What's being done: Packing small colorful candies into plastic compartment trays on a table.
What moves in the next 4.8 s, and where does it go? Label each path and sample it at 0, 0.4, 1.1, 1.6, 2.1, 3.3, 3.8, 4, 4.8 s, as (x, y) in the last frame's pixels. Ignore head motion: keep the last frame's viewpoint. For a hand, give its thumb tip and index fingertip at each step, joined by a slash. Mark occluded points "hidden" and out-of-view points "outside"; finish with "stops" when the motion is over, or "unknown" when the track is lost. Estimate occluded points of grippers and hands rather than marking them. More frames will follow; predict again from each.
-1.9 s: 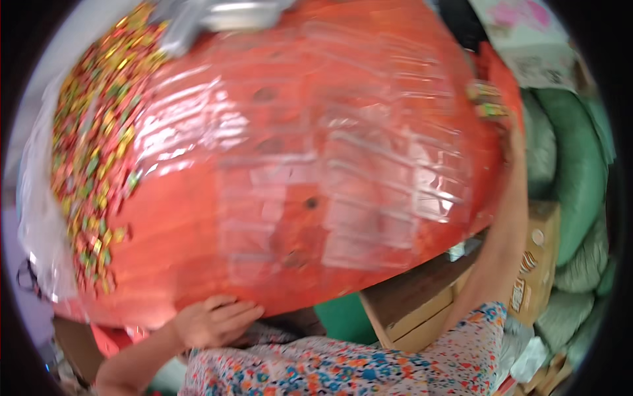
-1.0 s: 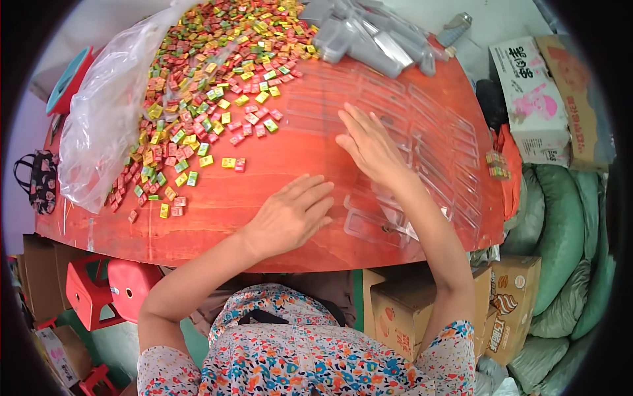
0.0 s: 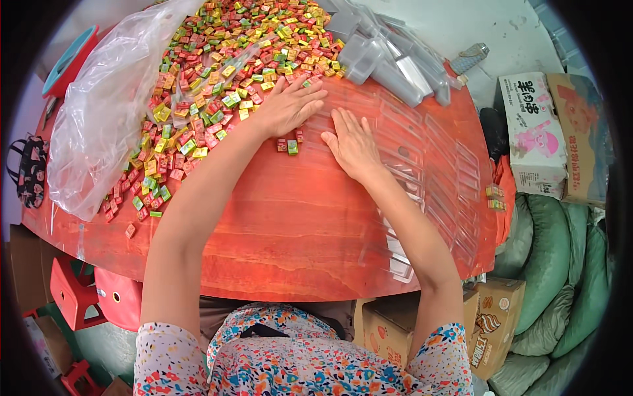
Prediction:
row of wrapped candies: hidden hidden hidden hidden hidden (217, 268) (226, 256) stops
clear plastic tray: (334, 139) (324, 162) (313, 210) (304, 246) stops
left hand: (320, 106)/(321, 88) (302, 102)/(308, 79) (268, 203)/(270, 164) (225, 228)/(183, 181) (200, 274)/(170, 244) (212, 273)/(203, 260) (226, 272)/(214, 251) (206, 246)/(198, 229) (201, 239)/(196, 226)
right hand: (320, 135)/(336, 110) (309, 159)/(321, 127) (303, 183)/(308, 150) (214, 170)/(212, 136) (253, 226)/(246, 203) (235, 269)/(218, 256) (249, 258)/(233, 243) (236, 225)/(221, 216) (255, 248)/(247, 226)

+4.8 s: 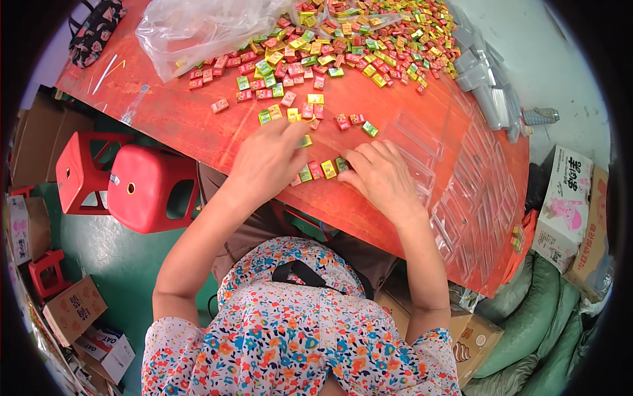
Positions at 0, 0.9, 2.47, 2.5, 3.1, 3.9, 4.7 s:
row of wrapped candies: (316, 170) (316, 170) (392, 181) (392, 181) (391, 185) (389, 198) (389, 198)
left hand: (299, 146)/(301, 131) (296, 188)/(289, 156) (376, 190)/(387, 168) (375, 192)/(387, 167) (366, 227)/(386, 169) (359, 229)/(367, 161) (284, 161)/(270, 124)
right hand: (343, 178)/(346, 154) (354, 127)/(345, 113) (405, 204)/(414, 184) (405, 205)/(415, 184) (378, 219)/(397, 180) (386, 201)/(399, 161) (319, 151)/(311, 127)

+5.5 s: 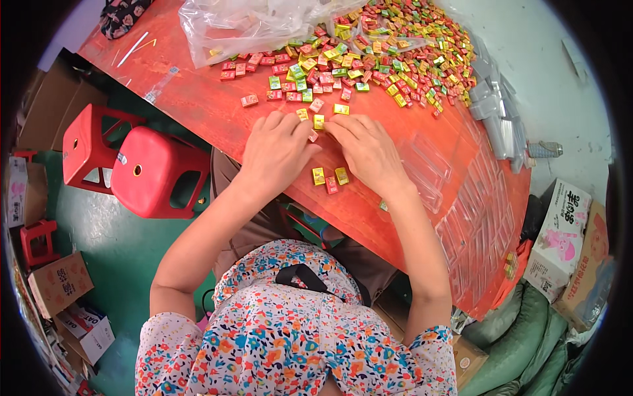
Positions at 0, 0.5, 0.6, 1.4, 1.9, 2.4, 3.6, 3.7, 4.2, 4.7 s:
row of wrapped candies: (330, 180) (331, 181) (330, 181) (330, 177) (330, 177) (330, 177) (343, 183) (368, 186) (428, 187) (429, 185)
left hand: (310, 146)/(310, 125) (306, 190)/(309, 165) (312, 198)/(316, 165) (332, 171)/(337, 144) (374, 138)/(372, 135) (383, 141)/(390, 134) (308, 186)/(314, 166) (327, 188)/(332, 171) (399, 184)/(408, 171) (383, 223)/(404, 171)
right hand: (341, 140)/(333, 123) (356, 184)/(352, 165) (351, 187)/(347, 164) (379, 153)/(385, 135) (374, 166)/(379, 154) (358, 185)/(363, 166) (337, 191)/(342, 170) (354, 194)/(361, 174) (415, 198)/(422, 181) (393, 212)/(411, 178)

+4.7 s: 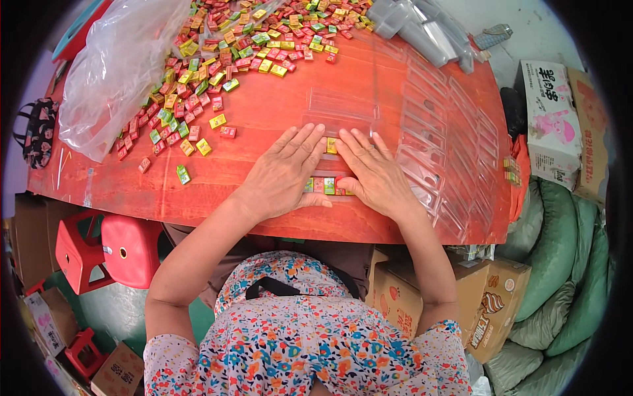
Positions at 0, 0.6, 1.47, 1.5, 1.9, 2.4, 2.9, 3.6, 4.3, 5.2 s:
row of wrapped candies: (337, 147) (298, 170) stops
row of wrapped candies: hidden hidden (214, 147) (215, 151) (218, 169) (218, 169) (218, 169) (217, 171) (221, 178) (232, 172)
left hand: (327, 203)/(322, 138) (273, 187)/(236, 128) (216, 163)/(201, 142) (217, 166)/(202, 144) (204, 155)/(196, 140) (194, 169)/(188, 154) (200, 147)/(193, 133) (214, 196)/(206, 162) (217, 193)/(210, 169) (224, 194)/(213, 175)
right hand: (337, 185)/(338, 140) (314, 166)/(311, 125) (230, 156)/(223, 136) (231, 162)/(224, 141) (225, 137)/(213, 125) (237, 135)/(238, 120) (257, 122)/(244, 113) (240, 176)/(226, 153) (242, 186)/(219, 162) (265, 170)/(264, 152)

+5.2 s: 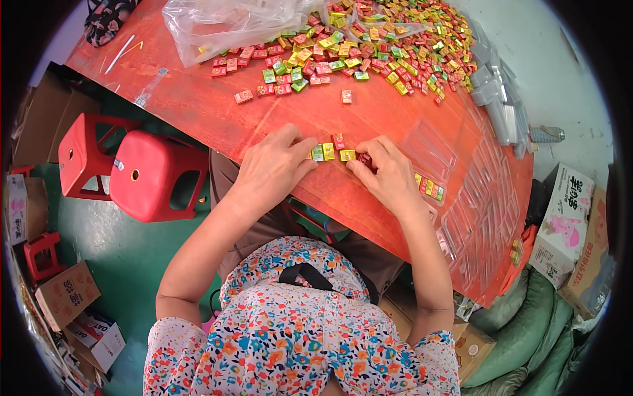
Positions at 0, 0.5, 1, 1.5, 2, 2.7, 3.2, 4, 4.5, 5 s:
row of wrapped candies: (327, 151) (338, 155) (334, 155) (324, 153) (313, 151) (316, 154) (315, 153) (344, 162) (427, 157) (427, 154)
left hand: (310, 167)/(309, 145) (329, 145)/(336, 134) (321, 152)/(336, 140) (240, 157)/(259, 126) (290, 171)/(289, 131) (289, 176)/(289, 124) (292, 171)/(292, 138) (319, 166)/(323, 147) (409, 154)/(415, 139) (398, 180)/(410, 133)
right hand: (354, 164)/(360, 149) (348, 168)/(351, 151) (351, 152)/(359, 145) (273, 171)/(270, 139) (345, 170)/(343, 129) (347, 171)/(351, 132) (331, 169)/(332, 138) (351, 172)/(355, 154) (427, 170)/(432, 155) (412, 180)/(431, 152)

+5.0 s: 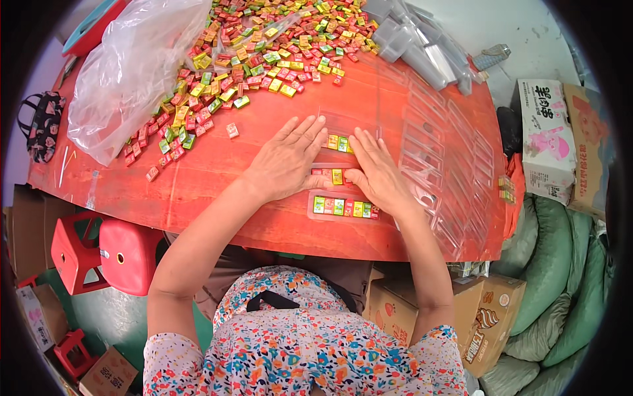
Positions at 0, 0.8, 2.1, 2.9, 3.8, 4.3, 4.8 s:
row of wrapped candies: (341, 144) hidden (333, 158) stops
green wrapped candy: hidden hidden (234, 185) (244, 196) (243, 192) (252, 202) (252, 202)
red wrapped candy: hidden hidden (218, 195) (225, 195) (229, 206) (240, 208) (240, 208)
left hand: (327, 181)/(322, 129) (216, 151)/(194, 115) (218, 211)/(201, 196) (227, 202)/(214, 196) (234, 218)/(229, 192) (229, 190)/(218, 164) (236, 176)/(229, 161)
right hand: (344, 174)/(354, 137) (225, 130)/(222, 98) (247, 156)/(240, 136) (256, 199)/(237, 187) (263, 194)/(246, 182) (275, 176)/(266, 159) (269, 165)/(257, 157)

